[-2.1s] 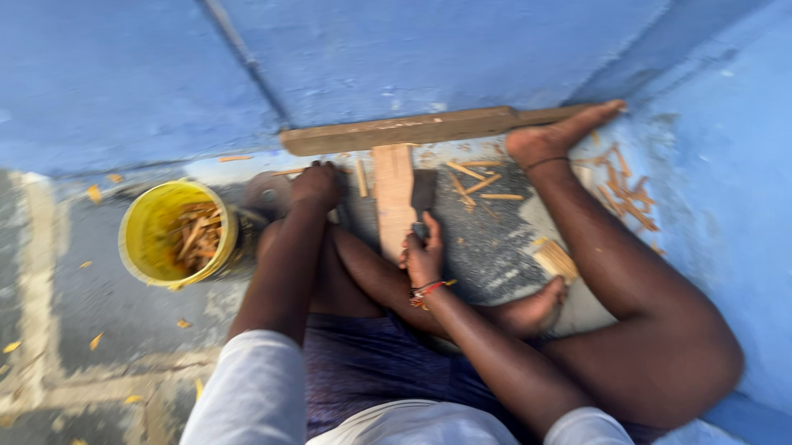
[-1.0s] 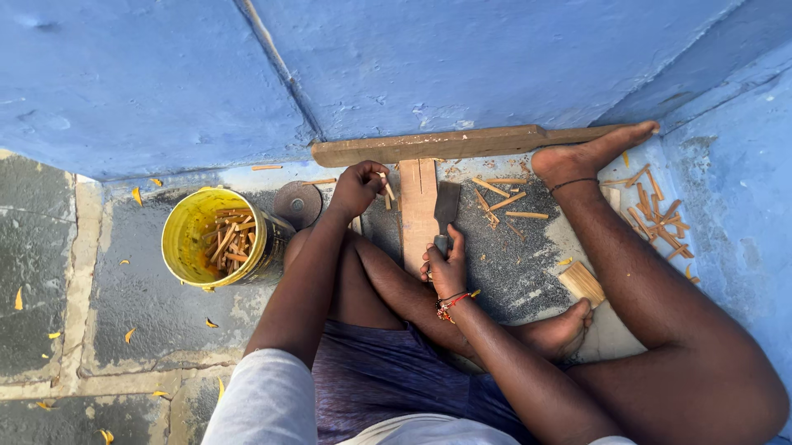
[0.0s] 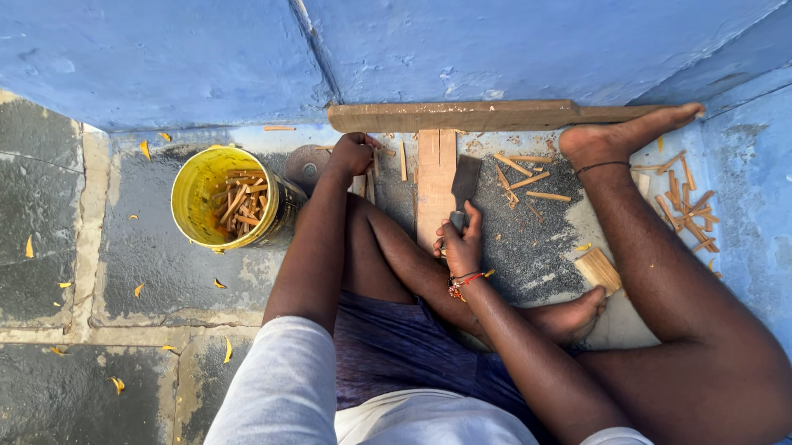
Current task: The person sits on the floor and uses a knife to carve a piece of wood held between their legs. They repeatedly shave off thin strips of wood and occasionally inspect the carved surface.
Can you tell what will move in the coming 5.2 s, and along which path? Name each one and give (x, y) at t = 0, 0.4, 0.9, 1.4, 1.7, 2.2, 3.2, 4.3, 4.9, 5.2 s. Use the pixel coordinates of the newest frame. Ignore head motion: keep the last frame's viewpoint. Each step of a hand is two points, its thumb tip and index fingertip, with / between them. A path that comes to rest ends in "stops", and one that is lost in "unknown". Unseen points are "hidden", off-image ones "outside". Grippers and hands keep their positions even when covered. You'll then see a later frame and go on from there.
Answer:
wide-bladed chisel knife: (462, 195) (464, 196) (461, 194) (463, 195) (462, 195) (462, 193) (478, 204) (470, 178) (437, 179) (436, 180)
pale thin wooden stick: hidden hidden (396, 173) (411, 158) (447, 161) (437, 166) (449, 175) (429, 206) (439, 198) (441, 198)
short thin wooden stick: (376, 162) (385, 177) stops
left hand: (371, 149)/(379, 147) (367, 171)/(358, 162) (388, 153)/(387, 159) (411, 164)/(412, 154) (445, 169)/(442, 157) (431, 150)/(429, 146) (449, 180)/(450, 170) (426, 212)/(428, 204) (435, 202)/(436, 194) (438, 202)/(438, 197)
right hand: (444, 221)/(465, 202) (445, 222)/(466, 202) (444, 222)/(464, 203) (444, 223)/(465, 205) (444, 222)/(464, 203) (444, 222)/(466, 202) (453, 217)/(483, 182) (485, 156)/(500, 152) (426, 148)/(450, 157) (430, 147)/(451, 158)

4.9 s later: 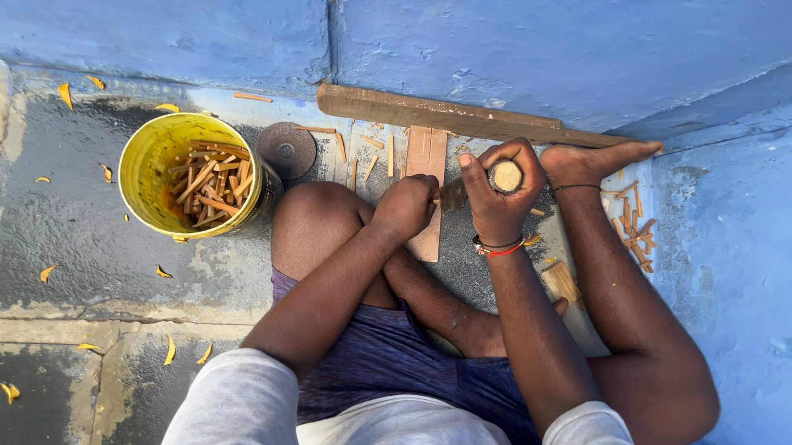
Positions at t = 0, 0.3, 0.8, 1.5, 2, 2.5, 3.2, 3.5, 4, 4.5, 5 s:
wide-bladed chisel knife: (470, 188) (468, 188) (466, 191) (473, 188) (494, 179) (505, 180) (506, 174) (497, 170) (465, 176) (513, 180) (503, 174)
left hand: (431, 204)/(432, 195) (434, 204)/(434, 199) (433, 204)/(434, 199) (435, 204)/(434, 197) (437, 208)/(434, 199) (436, 203)/(434, 196) (442, 201)/(440, 194) (438, 201)/(443, 194) (420, 197)/(424, 187) (449, 205)/(450, 199) (441, 200)/(447, 195)
right hand: (465, 154)/(488, 168) (468, 153)/(488, 169) (465, 155)/(484, 171) (468, 151)/(486, 169) (462, 150)/(480, 169) (483, 149)/(499, 168) (477, 143)/(494, 163) (469, 142)/(487, 159) (468, 132)/(479, 150) (493, 152)/(507, 168) (482, 144)/(497, 162)

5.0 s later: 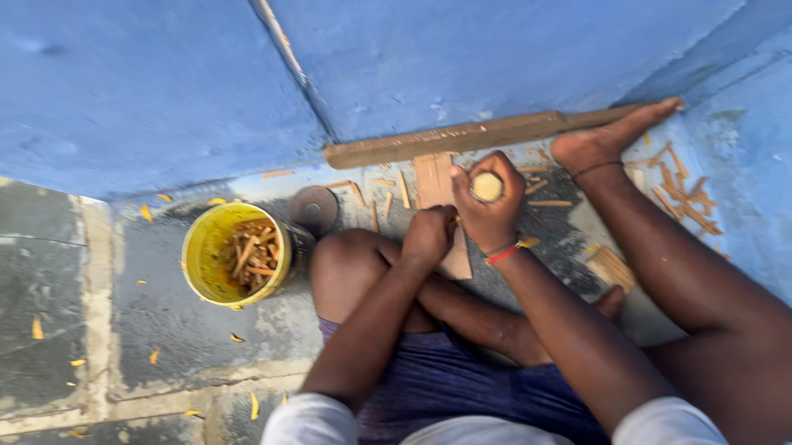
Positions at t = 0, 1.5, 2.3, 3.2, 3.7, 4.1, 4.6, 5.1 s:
wide-bladed chisel knife: (484, 189) (496, 178) (493, 173) (491, 182) (482, 174) (479, 168) (486, 174) (478, 169)
right hand: (455, 168)/(474, 180) (466, 155)/(486, 171) (463, 149)/(482, 164) (460, 163)/(480, 176) (449, 152)/(471, 168) (447, 148)/(467, 162) (459, 149)/(480, 167) (448, 149)/(469, 162)

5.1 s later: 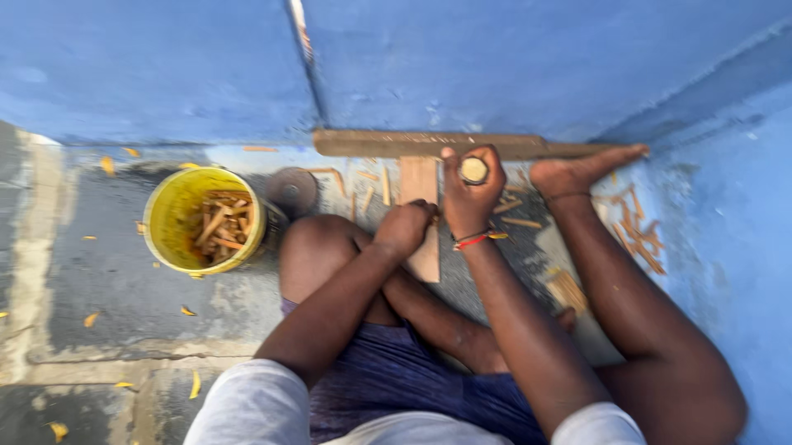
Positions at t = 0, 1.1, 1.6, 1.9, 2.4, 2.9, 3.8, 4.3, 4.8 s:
wide-bladed chisel knife: (471, 173) (473, 175) (488, 186) (475, 183) (473, 196) (478, 186) (480, 202) (498, 240) (492, 233)
pale thin wooden stick: (434, 218) (437, 220) (441, 216) (435, 218) (434, 224) (439, 226) (439, 225) (429, 230) (440, 234)
left hand: (428, 218)/(434, 214) (428, 221)/(433, 219) (431, 219)/(436, 215) (425, 221)/(432, 216) (424, 225)/(432, 221) (428, 228)/(439, 224) (437, 229)/(435, 221) (426, 226)/(424, 221) (441, 239)/(441, 230)
right hand: (447, 150)/(464, 165) (449, 153)/(467, 171) (467, 163)/(480, 181) (451, 161)/(466, 176) (451, 174)/(465, 189) (457, 163)/(471, 179) (464, 183)/(473, 194) (480, 216)/(493, 227) (484, 210)/(497, 221)

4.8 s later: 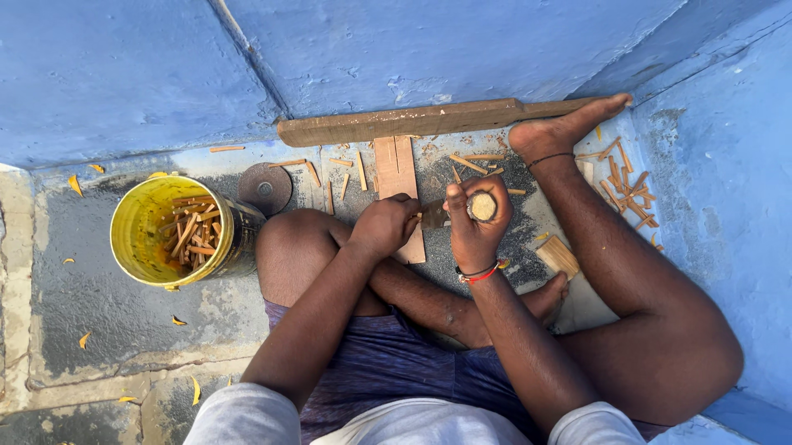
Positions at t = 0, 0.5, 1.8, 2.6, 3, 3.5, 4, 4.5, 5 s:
wide-bladed chisel knife: (460, 210) (453, 203) (445, 219) (435, 214) (440, 207) (438, 205) (431, 208) (429, 206) (425, 201)
pale thin wooden stick: (416, 215) (416, 216) (396, 192) (405, 166) (407, 145) (411, 148) (412, 150) (411, 152) (409, 145)
left hand: (417, 220)/(417, 211) (416, 220)/(413, 212) (386, 183)/(394, 179) (394, 160)/(402, 149) (399, 168)/(410, 153) (409, 163)/(412, 150) (404, 151)/(413, 146) stops
right hand: (449, 187)/(465, 197) (443, 175)/(456, 184) (435, 233)/(440, 214) (441, 262)/(433, 248) (445, 245)/(449, 209) (443, 244)/(443, 218) (437, 243)/(438, 217) (436, 241)/(434, 215) (430, 237)/(430, 210)

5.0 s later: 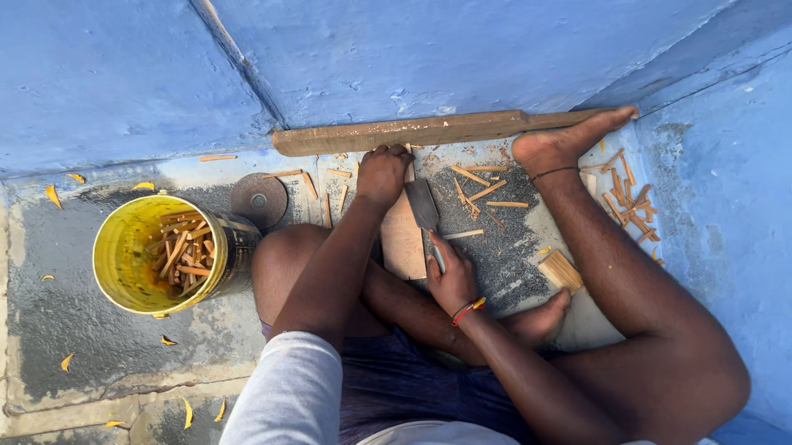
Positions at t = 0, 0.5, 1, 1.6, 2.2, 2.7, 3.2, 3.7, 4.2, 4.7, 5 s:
wide-bladed chisel knife: (426, 220) (426, 209) (424, 201) (427, 202) (423, 184) (429, 211) (420, 215) (422, 193) (428, 227) (421, 222) (422, 219)
left hand: (401, 166)/(411, 161) (402, 167)/(410, 160) (410, 167)/(411, 164) (409, 186)/(412, 161) (416, 200)/(418, 171) (422, 207)/(426, 174) (417, 210)/(420, 181) (418, 186)/(419, 155) (425, 226)/(429, 192) (417, 219)/(419, 187) (420, 212)/(420, 180)
right hand: (431, 256)/(431, 230) (428, 244)/(429, 217) (424, 235)/(428, 210) (424, 236)/(427, 209) (422, 219)/(427, 197) (426, 240)/(430, 214) (419, 245)/(424, 221) (421, 218)/(423, 192) (431, 260)/(434, 229) (423, 253)/(425, 226) (423, 247)/(425, 224)

